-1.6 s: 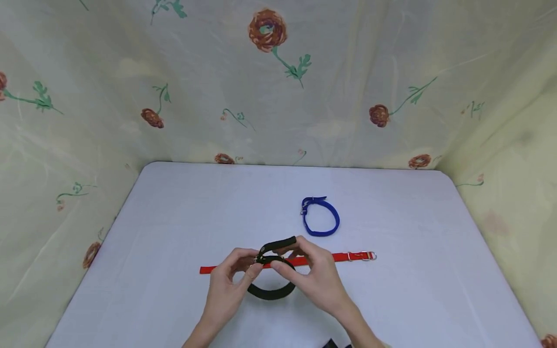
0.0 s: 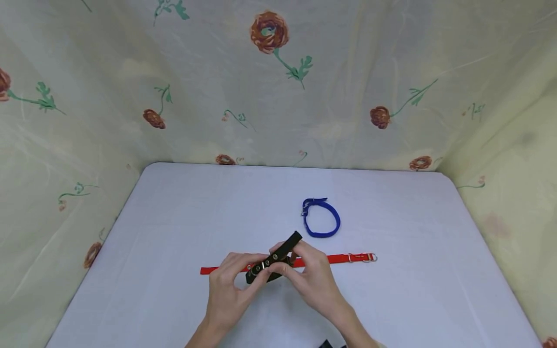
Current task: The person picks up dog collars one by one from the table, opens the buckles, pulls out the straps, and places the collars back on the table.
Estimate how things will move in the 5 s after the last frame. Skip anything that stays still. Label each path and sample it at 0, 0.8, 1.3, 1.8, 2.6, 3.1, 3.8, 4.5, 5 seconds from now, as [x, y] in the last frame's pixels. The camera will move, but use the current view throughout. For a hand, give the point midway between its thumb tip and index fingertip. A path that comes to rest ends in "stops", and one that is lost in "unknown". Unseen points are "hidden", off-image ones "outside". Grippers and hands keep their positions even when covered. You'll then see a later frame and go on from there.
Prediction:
black dog collar: [272, 265] [271, 304] [275, 306] [275, 304] [272, 308] [275, 296] [279, 292] [273, 306] [272, 308]
right hand: [282, 253] [281, 260] [285, 262] [286, 263] [282, 260] [292, 244] [304, 235] [290, 247] [287, 251]

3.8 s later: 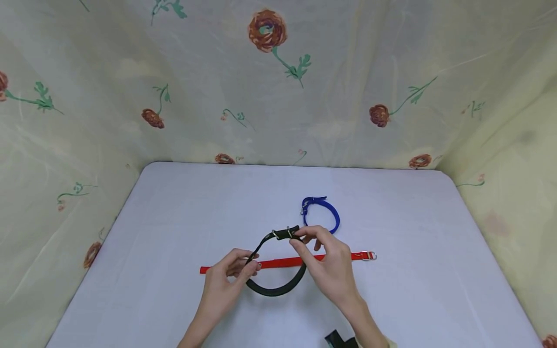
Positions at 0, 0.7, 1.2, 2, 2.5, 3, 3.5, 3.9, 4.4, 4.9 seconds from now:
black dog collar: [278, 291] [272, 305] [271, 307] [276, 301] [279, 302] [281, 303] [281, 293] [283, 292] [282, 271] [281, 258]
left hand: [271, 254] [274, 254] [275, 252] [272, 253] [270, 252] [261, 251] [252, 244] [240, 238] [225, 237] [221, 236]
right hand: [303, 234] [289, 247] [286, 250] [294, 242] [300, 238] [307, 233] [317, 228] [328, 224] [354, 214] [366, 212]

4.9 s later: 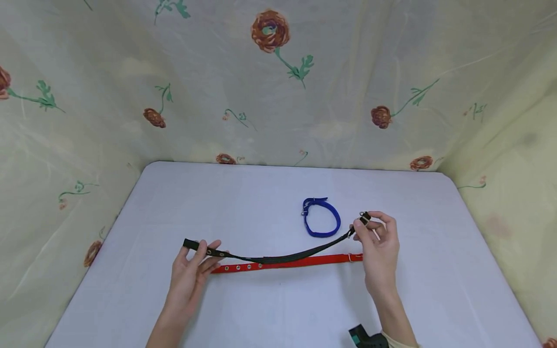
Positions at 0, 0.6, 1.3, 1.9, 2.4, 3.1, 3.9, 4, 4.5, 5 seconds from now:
black dog collar: [282, 259] [279, 244] [274, 247] [278, 251] [279, 253] [290, 257] stops
left hand: [222, 236] [214, 235] [220, 245] [224, 249] [223, 250] [240, 239] [293, 225] [296, 222] [311, 212] [315, 212]
right hand: [367, 213] [364, 213] [355, 228] [355, 240] [355, 239] [356, 235] [348, 221] [347, 219] [344, 214] [342, 216]

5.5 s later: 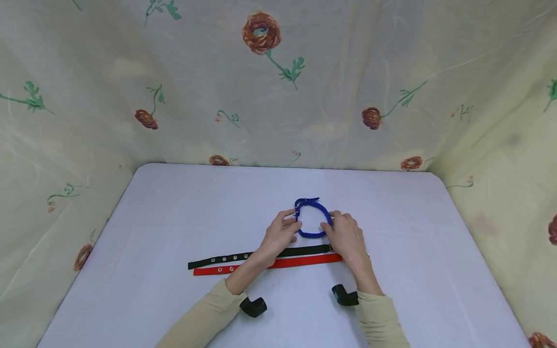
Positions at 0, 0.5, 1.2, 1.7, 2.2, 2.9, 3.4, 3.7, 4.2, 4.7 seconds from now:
blue dog collar: [313, 217] [311, 218] [306, 223] [301, 229] [294, 235] [287, 243] [284, 249] [287, 255] [287, 263] [287, 260]
left hand: [307, 213] [302, 213] [298, 217] [294, 220] [287, 224] [285, 233] [287, 239] [289, 245] [288, 247] [285, 244]
right hand: [334, 216] [333, 214] [328, 216] [324, 220] [318, 226] [309, 235] [297, 240] [292, 243] [287, 249] [285, 246]

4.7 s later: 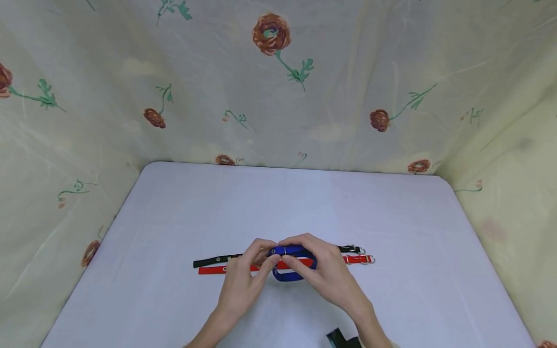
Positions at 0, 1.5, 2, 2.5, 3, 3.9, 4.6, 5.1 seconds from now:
right hand: [291, 247] [290, 250] [294, 246] [291, 249] [292, 249] [302, 247] [305, 245] [296, 248]

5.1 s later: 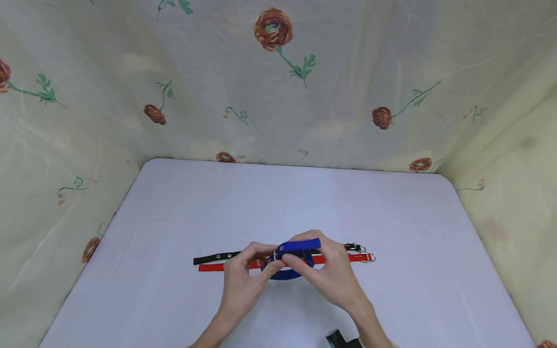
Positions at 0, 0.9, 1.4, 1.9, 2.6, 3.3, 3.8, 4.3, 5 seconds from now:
blue dog collar: [288, 260] [282, 258] [281, 262] [280, 269] [288, 274] [283, 278] [290, 270] [289, 270] [292, 265]
right hand: [296, 246] [295, 246] [296, 248] [293, 252] [297, 252] [290, 257] [300, 248] [299, 250] [308, 240]

